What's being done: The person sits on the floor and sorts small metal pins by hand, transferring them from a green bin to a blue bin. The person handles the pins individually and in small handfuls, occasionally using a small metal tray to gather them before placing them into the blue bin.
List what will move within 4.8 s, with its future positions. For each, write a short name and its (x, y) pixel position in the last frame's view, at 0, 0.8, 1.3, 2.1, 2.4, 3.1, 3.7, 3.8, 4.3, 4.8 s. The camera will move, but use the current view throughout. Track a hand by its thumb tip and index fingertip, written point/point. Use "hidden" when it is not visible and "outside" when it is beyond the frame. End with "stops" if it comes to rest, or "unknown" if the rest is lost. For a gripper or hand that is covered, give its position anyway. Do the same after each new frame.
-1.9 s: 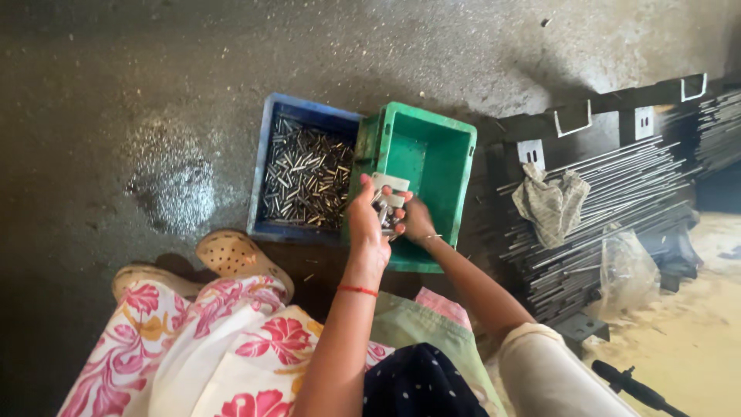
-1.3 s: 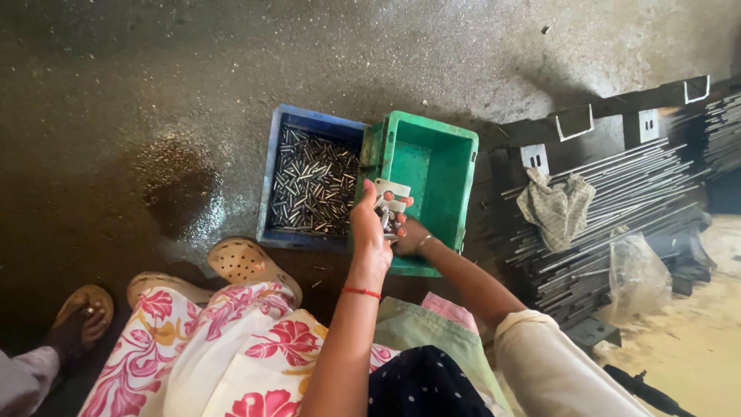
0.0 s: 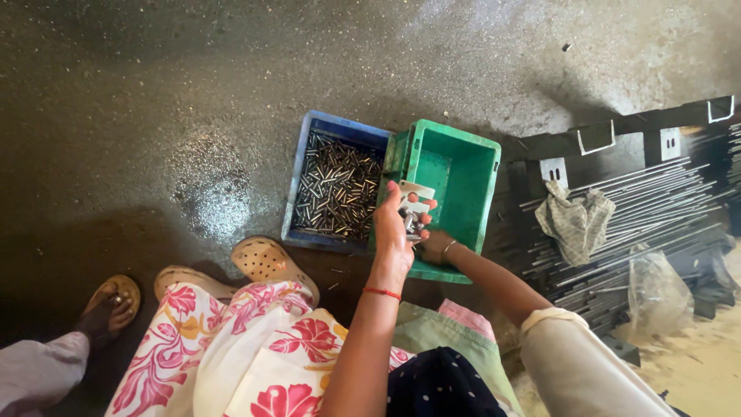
small flat metal plate: (417, 195) (430, 191) (417, 177) (432, 192) (414, 186) (418, 186) (421, 183) (421, 183) (420, 184) (415, 180)
large handful of metal pins: (412, 224) (424, 218) (417, 208) (419, 219) (409, 215) (412, 214) (414, 211) (414, 211) (413, 211) (409, 208)
left hand: (390, 183)/(412, 198) (402, 181)/(426, 195) (391, 179)/(417, 182) (408, 181)/(426, 196) (390, 179)/(411, 188) (392, 179)/(414, 190) (393, 177)/(416, 187) (395, 176)/(417, 187) (394, 175)/(416, 187) (387, 173)/(410, 185)
right hand: (405, 251)/(404, 243) (399, 222)/(391, 217) (519, 191)/(489, 201) (536, 177)/(510, 178) (422, 224)/(422, 222) (434, 214)/(439, 206) (428, 208)/(441, 207) (430, 208)/(442, 208) (429, 211)/(440, 214) (427, 206)/(435, 205)

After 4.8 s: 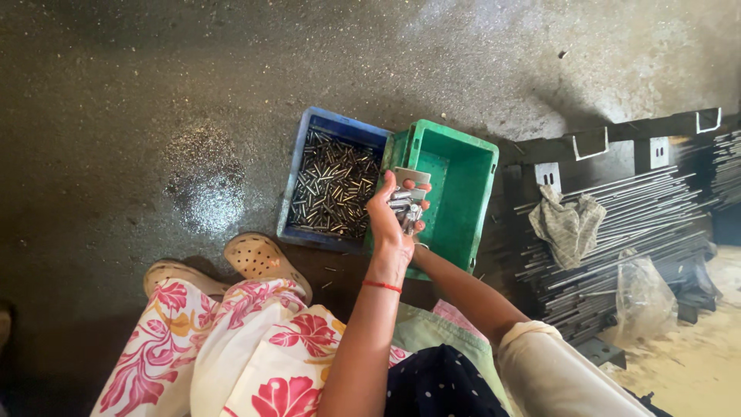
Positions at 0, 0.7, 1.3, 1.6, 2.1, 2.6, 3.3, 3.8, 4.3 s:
small flat metal plate: (412, 181) (411, 178) (413, 177) (407, 176) (370, 178) (368, 172) (371, 188) (371, 219) (353, 217)
large handful of metal pins: (405, 208) (404, 207) (406, 205) (402, 205) (362, 208) (364, 207) (359, 228) (368, 245) (349, 243)
small handful of metal pins: hidden hidden hidden hidden (390, 245) (397, 236) (408, 222) (427, 212) (396, 231)
left hand: (385, 173)/(407, 185) (385, 171)/(406, 184) (387, 168)/(406, 182) (384, 167)/(403, 180) (344, 171)/(366, 181) (340, 170)/(365, 179) (342, 189)/(362, 195) (352, 218)/(368, 224) (335, 211)/(350, 219)
right hand: (422, 207)/(431, 206) (413, 205)/(420, 200) (379, 207)/(369, 205) (373, 229)/(363, 230) (372, 243)/(367, 249) (391, 243)/(391, 242) (393, 214)/(392, 213) (424, 204)/(420, 195) (385, 233)/(376, 222)

